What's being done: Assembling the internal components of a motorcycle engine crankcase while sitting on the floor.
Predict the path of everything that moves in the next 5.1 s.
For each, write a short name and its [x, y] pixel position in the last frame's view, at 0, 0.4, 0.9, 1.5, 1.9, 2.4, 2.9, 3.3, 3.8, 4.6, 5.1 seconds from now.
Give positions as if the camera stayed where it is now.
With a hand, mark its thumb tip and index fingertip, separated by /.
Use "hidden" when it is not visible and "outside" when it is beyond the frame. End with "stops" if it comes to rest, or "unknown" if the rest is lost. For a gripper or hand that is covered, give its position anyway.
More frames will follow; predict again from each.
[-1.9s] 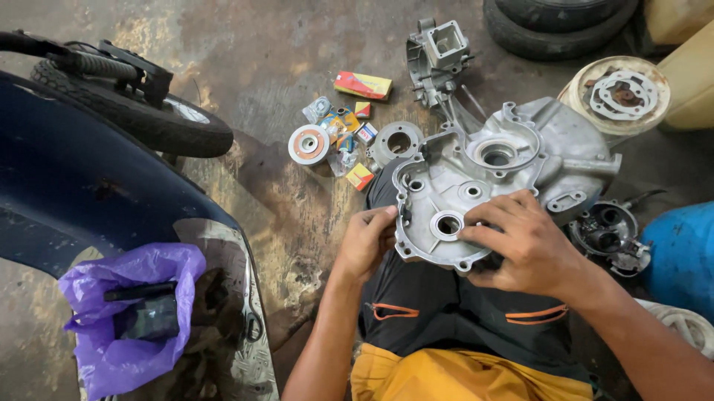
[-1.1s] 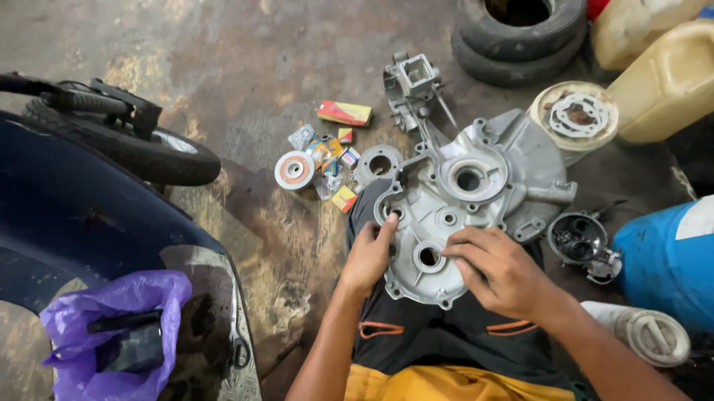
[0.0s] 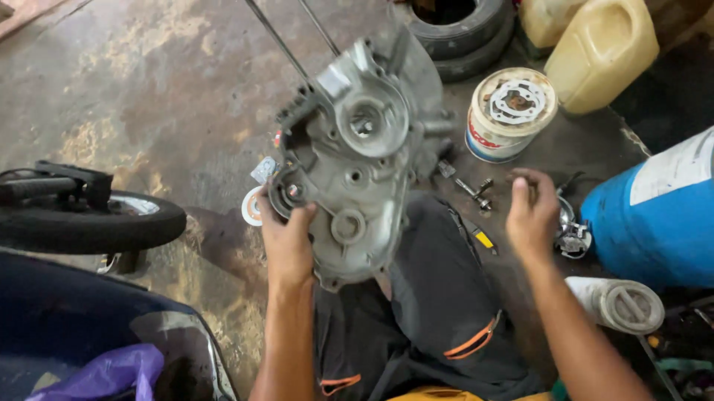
silver engine crankcase half with two long studs: [359, 162] [373, 103] [385, 115] [359, 149] [365, 169] [364, 167] [364, 170] [369, 166] [363, 170] [360, 196] [352, 210]
steel kickstart shaft with toothed quadrant gear: [477, 194] [474, 195] [472, 187] [492, 152] [388, 217] [331, 226] [326, 231] [332, 234] [338, 235] [374, 234] [365, 241]
left hand: [309, 206]/[277, 178] [328, 148]/[298, 123] [350, 150]/[324, 127] [318, 198]/[301, 178] [319, 216]/[311, 199] [333, 239]/[318, 210] [346, 247]/[320, 214] [367, 245]/[326, 217] [346, 247]/[331, 222] [377, 251]/[343, 226] [300, 222]/[298, 212]
right hand: [519, 183]/[517, 177] [469, 212]/[489, 202] [469, 206]/[480, 196] [511, 171]/[512, 161] [423, 235]/[424, 215] [369, 234]/[368, 213] [357, 239]/[360, 215] [349, 243]/[356, 215] [357, 240]/[359, 225] [391, 234]/[392, 226] [376, 237]/[378, 232]

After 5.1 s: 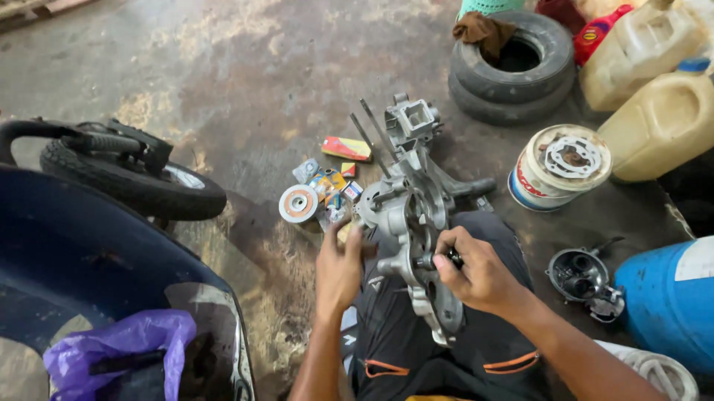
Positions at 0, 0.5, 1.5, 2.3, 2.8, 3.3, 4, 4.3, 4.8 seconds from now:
silver engine crankcase half with two long studs: [418, 228] [419, 218] [438, 174] [422, 172] [416, 171] [381, 171] [354, 170] [344, 172] [347, 175]
steel kickstart shaft with toothed quadrant gear: [437, 261] [437, 248] [448, 249] [427, 241] [422, 236] [403, 237] [385, 233] stops
left hand: [364, 230]/[357, 220] [417, 183]/[395, 183] [398, 190]/[405, 194] [374, 189]/[384, 192] [373, 192]/[379, 198] [335, 197]/[349, 209] [299, 216]/[308, 207] [295, 226]/[309, 217] [300, 223]/[314, 213]
right hand: [439, 260]/[439, 255] [439, 244]/[444, 236] [442, 265]/[452, 259] [428, 246]/[439, 261] [431, 243]/[437, 262] [411, 242]/[418, 252] [389, 253]/[408, 253] stops

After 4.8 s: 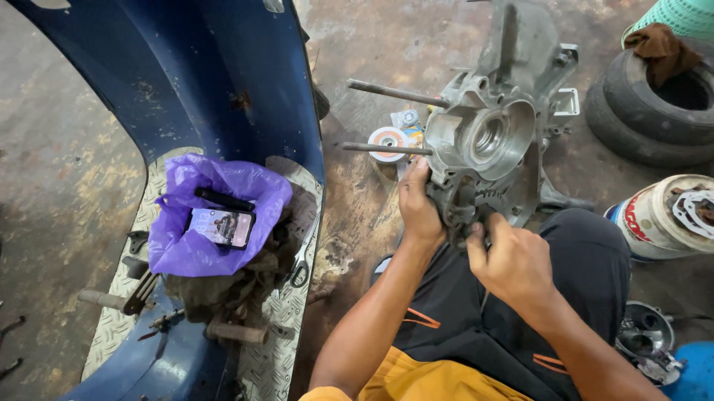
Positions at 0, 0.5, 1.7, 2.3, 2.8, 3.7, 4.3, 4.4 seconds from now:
silver engine crankcase half with two long studs: [493, 136] [503, 139] [554, 165] [541, 164] [546, 163] [536, 168] [522, 168] [521, 169]
steel kickstart shaft with toothed quadrant gear: [480, 212] [492, 212] [499, 232] [498, 228] [491, 232] [502, 229] [496, 226] [496, 226]
left hand: [421, 161]/[437, 158] [444, 152]/[457, 166] [503, 166]/[508, 185] [489, 168]/[500, 185] [495, 167]/[508, 183] [484, 178]/[498, 174] [463, 179]/[478, 167] [463, 180]/[476, 167]
right hand: [480, 230]/[492, 241] [490, 229]/[498, 241] [500, 241]/[500, 261] [502, 233]/[495, 252] [493, 235]/[498, 253] [509, 235]/[500, 256] [501, 231]/[491, 253] [501, 234]/[494, 252]

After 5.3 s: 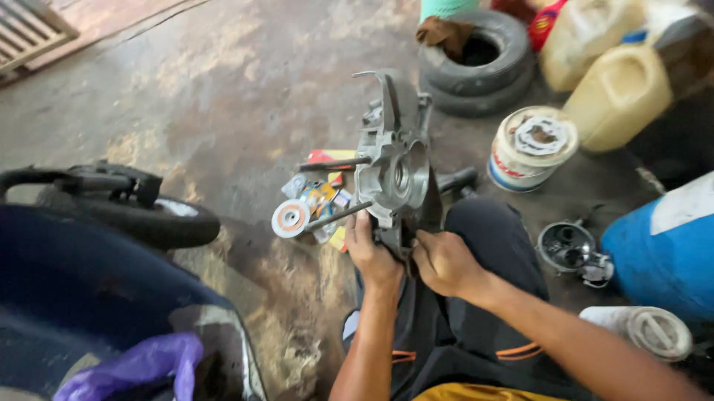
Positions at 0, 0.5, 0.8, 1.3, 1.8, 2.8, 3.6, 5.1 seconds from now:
silver engine crankcase half with two long studs: [398, 178] [431, 104] [431, 43] outside [419, 0] [468, 29] [396, 148] [370, 189]
steel kickstart shaft with toothed quadrant gear: [411, 237] [439, 188] [414, 156] [377, 100] [347, 106] [407, 114] [396, 232] [367, 269]
white cartoon-shaped desk fan: hidden outside outside outside [698, 86] outside hidden hidden
left hand: [361, 215]/[369, 204] [372, 129]/[392, 137] [370, 66]/[389, 78] outside/[391, 6] outside/[379, 4] [402, 26]/[424, 32] [323, 168]/[344, 157] [307, 211]/[319, 212]
right hand: [416, 247]/[423, 261] [438, 208]/[431, 201] [577, 125]/[638, 61] outside [711, 119]/outside [508, 83]/[514, 79] [387, 252]/[390, 215] [379, 266]/[367, 259]

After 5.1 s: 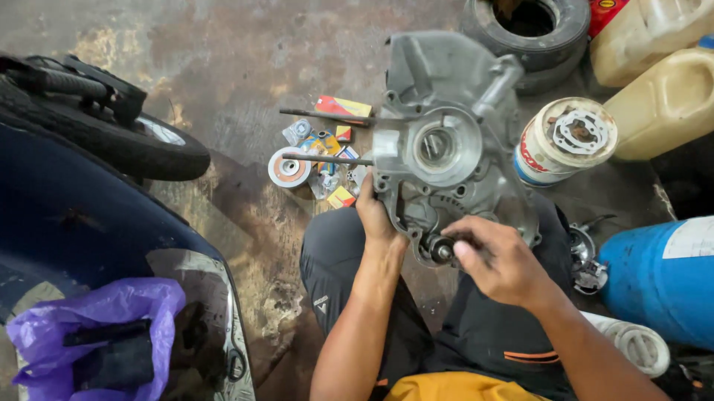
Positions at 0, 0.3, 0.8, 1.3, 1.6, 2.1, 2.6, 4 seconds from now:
silver engine crankcase half with two long studs: [452, 156] [476, 153] [457, 162] [440, 164] [440, 162] [442, 154] [373, 81] [526, 155]
steel kickstart shaft with toothed quadrant gear: [443, 243] [443, 253] [440, 250] [436, 235] [438, 238] [440, 234] [396, 156] [514, 223]
left hand: [373, 164]/[387, 168] [384, 179]/[400, 174] [365, 171]/[386, 171] [350, 166]/[378, 170] [383, 174]/[379, 174] [405, 174]/[386, 160] [353, 107]/[329, 92] [521, 171]/[490, 161]
right hand: [460, 243]/[443, 232] [452, 275]/[452, 250] [418, 262]/[443, 242] [411, 241]/[439, 231] [414, 248]/[445, 237] [418, 256]/[445, 229] [503, 106]/[501, 105] [554, 254]/[572, 250]

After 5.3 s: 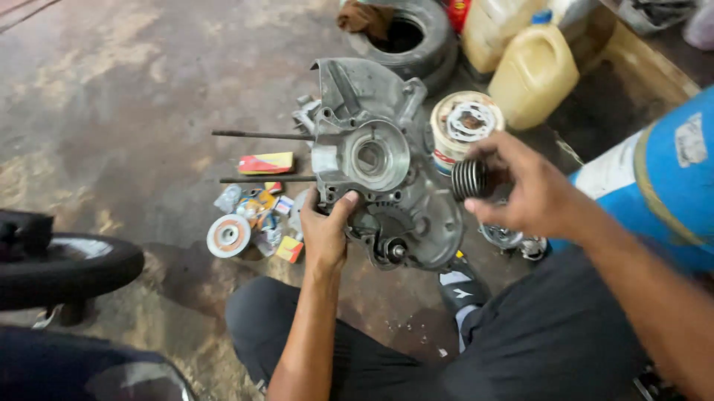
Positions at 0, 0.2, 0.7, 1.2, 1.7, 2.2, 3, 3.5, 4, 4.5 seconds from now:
silver engine crankcase half with two long studs: [382, 167] [356, 178] [358, 187] [367, 184] stops
steel kickstart shaft with toothed quadrant gear: [395, 244] [374, 262] [368, 263] [372, 244] [372, 252] [376, 259] stops
coiled steel spring: [470, 179] [430, 213] [398, 258] [373, 276] [369, 273] [368, 269] [374, 263] [373, 263] [371, 264] [368, 268]
left hand: [360, 194]/[341, 183] [324, 213]/[310, 202] [321, 216]/[311, 203] [326, 206]/[322, 199] [328, 205]/[325, 198] [331, 207]/[328, 196] [330, 209]/[326, 202] [330, 209]/[327, 200] [329, 208]/[324, 196] [331, 206]/[325, 193]
right hand: [468, 210]/[468, 154] [422, 251]/[418, 190] [388, 287]/[386, 229] [367, 293]/[366, 253] [354, 280]/[369, 251] [359, 290]/[362, 248] [378, 235]/[351, 227] [400, 239]/[368, 225] [393, 258]/[370, 224] [352, 284]/[365, 243]

